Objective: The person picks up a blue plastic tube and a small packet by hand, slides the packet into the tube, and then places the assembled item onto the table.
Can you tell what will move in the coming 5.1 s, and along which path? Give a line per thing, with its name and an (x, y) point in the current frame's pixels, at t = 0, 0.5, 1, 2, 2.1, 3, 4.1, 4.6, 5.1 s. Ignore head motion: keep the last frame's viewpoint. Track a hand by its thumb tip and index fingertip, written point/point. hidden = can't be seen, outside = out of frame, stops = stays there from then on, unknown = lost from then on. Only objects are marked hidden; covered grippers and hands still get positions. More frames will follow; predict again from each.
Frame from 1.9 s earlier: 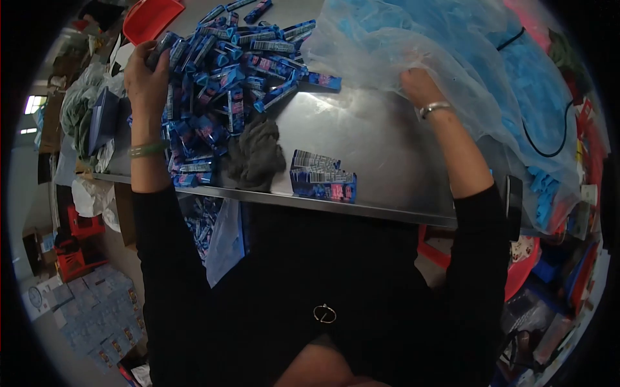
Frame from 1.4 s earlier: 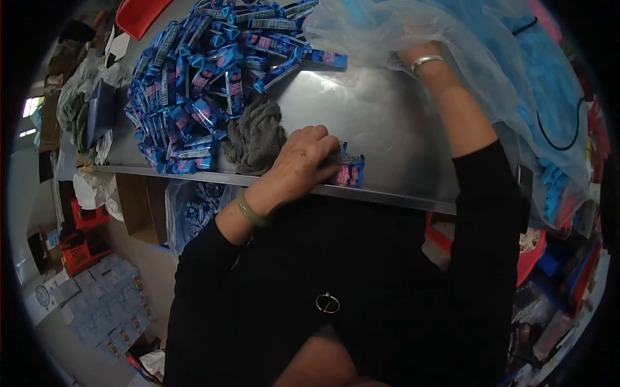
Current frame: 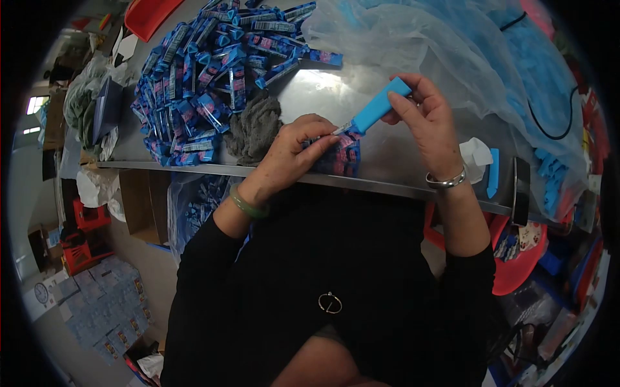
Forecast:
light blue plastic tube: (381, 105) (356, 120) (347, 133) hidden hidden hidden hidden hidden hidden
light blue plastic tube: hidden hidden hidden hidden hidden (413, 62) (383, 105) (374, 121) (420, 95)
blue and pink printed packet sleeve: hidden hidden hidden (334, 144) (334, 144) (339, 147) (354, 123) (347, 127) (353, 132)
left hand: (335, 143)/(339, 137) (348, 140)/(357, 135) (344, 128)/(357, 127) (164, 29)/(153, 18) (202, 29)/(189, 13) (327, 148)/(330, 140) (343, 126)/(362, 124) (337, 127)/(358, 126) (343, 141)/(349, 137)
right hand: (392, 95)/(390, 80) (371, 113)/(368, 97) (337, 168)/(357, 102) (383, 45)/(382, 29) (373, 30)/(372, 13) (410, 67)/(418, 59) (372, 124)/(376, 109) (391, 105)/(386, 83) (458, 82)/(448, 68)

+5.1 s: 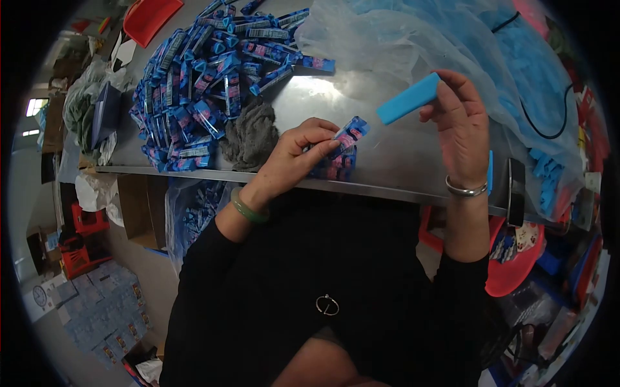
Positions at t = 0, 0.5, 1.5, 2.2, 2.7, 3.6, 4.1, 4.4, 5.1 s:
light blue plastic tube: (409, 99) (370, 118) (339, 135) (167, 34) hidden hidden hidden hidden hidden
blue and pink printed packet sleeve: (345, 137) (350, 139) (340, 137) (167, 34) hidden hidden hidden hidden hidden
light blue plastic tube: hidden hidden hidden hidden hidden (401, 109) (381, 108) (378, 112) (356, 134)
blue and pink printed packet sleeve: hidden hidden hidden (332, 149) (332, 149) (338, 136) (343, 139) (343, 138) (353, 141)
left hand: (334, 146)/(341, 142) (340, 151)/(345, 145) (335, 133)/(352, 128) (167, 45)/(161, 38) (313, 139)/(309, 126) (325, 139)/(328, 133) (331, 145)/(337, 139) (332, 146)/(341, 137) (344, 145)/(354, 139)
right hand: (446, 85)/(437, 72) (388, 101)/(386, 90) (337, 168)/(345, 100) (394, 60)/(394, 49) (380, 38)/(384, 27) (400, 116)/(401, 94) (393, 103)/(392, 83) (391, 104)/(388, 86) (371, 116)/(370, 103)

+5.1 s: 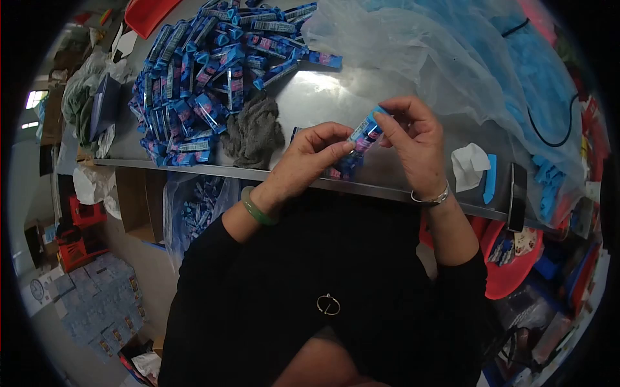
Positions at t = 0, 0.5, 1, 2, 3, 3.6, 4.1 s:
light blue plastic tube: (363, 134) (352, 139) (345, 139) hidden hidden hidden hidden
blue and pink printed packet sleeve: (359, 140) (353, 140) (346, 141) hidden hidden hidden hidden
light blue plastic tube: hidden hidden hidden hidden (407, 70) (407, 117) (392, 123)
blue and pink printed packet sleeve: hidden hidden hidden (336, 143) (343, 150) (346, 133) (348, 138)
left hand: (350, 144)/(360, 139) (346, 133)/(360, 135) (339, 130)/(361, 134) (321, 141)/(321, 123) (331, 142)/(334, 140) (332, 139)/(336, 136) (334, 142)/(339, 137)
right hand: (380, 117)/(379, 103) (349, 171)/(369, 104) (344, 170)/(358, 105) (365, 19)/(367, 4) (407, 80)/(408, 63) (428, 112)/(421, 101) (403, 118)/(397, 109)

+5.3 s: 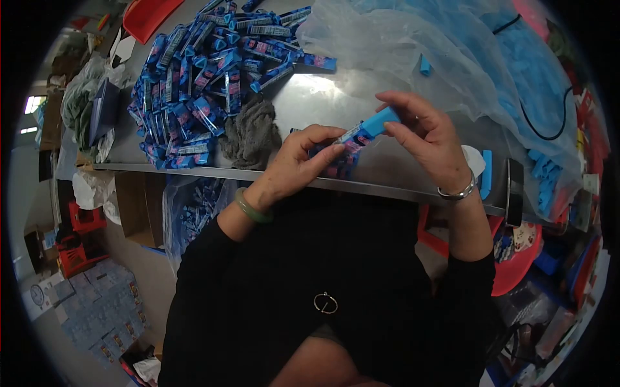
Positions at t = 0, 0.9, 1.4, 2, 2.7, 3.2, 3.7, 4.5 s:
light blue plastic tube: (371, 128) (348, 140) (346, 143) (342, 143) (340, 140) (177, 27) hidden hidden
blue and pink printed packet sleeve: (349, 142) (348, 141) (346, 144) (342, 144) (340, 140) (177, 27) hidden hidden
light blue plastic tube: (424, 66) (424, 66) (424, 66) (424, 66) (424, 66) (424, 66) (423, 55) (397, 108)
left hand: (343, 148)/(349, 141) (344, 140)/(356, 142) (335, 132)/(360, 144) (333, 137)/(358, 142) (333, 137)/(356, 144) (175, 33)/(168, 22) (333, 155)/(335, 138) (333, 145)/(330, 139)
right hand: (389, 123)/(383, 107) (348, 166)/(363, 108) (342, 171)/(355, 106) (337, 174)/(350, 109) (334, 173)/(350, 105) (424, 69)/(430, 63) (420, 53)/(428, 40) (409, 113)/(410, 95)

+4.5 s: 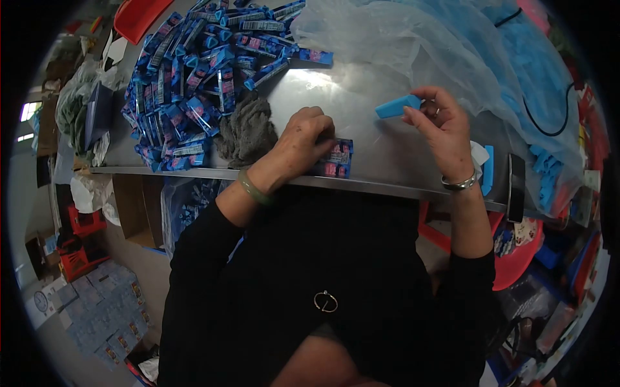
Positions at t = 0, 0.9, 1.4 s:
light blue plastic tube: (398, 106) (390, 117) (375, 127)
blue and pink printed packet sleeve: (334, 150) (340, 140) (347, 134)
left hand: (331, 142)/(328, 136) (337, 139)/(339, 136) (350, 140)/(358, 134)
right hand: (410, 109)/(410, 90) (417, 92)/(403, 85) (384, 110)/(379, 97)

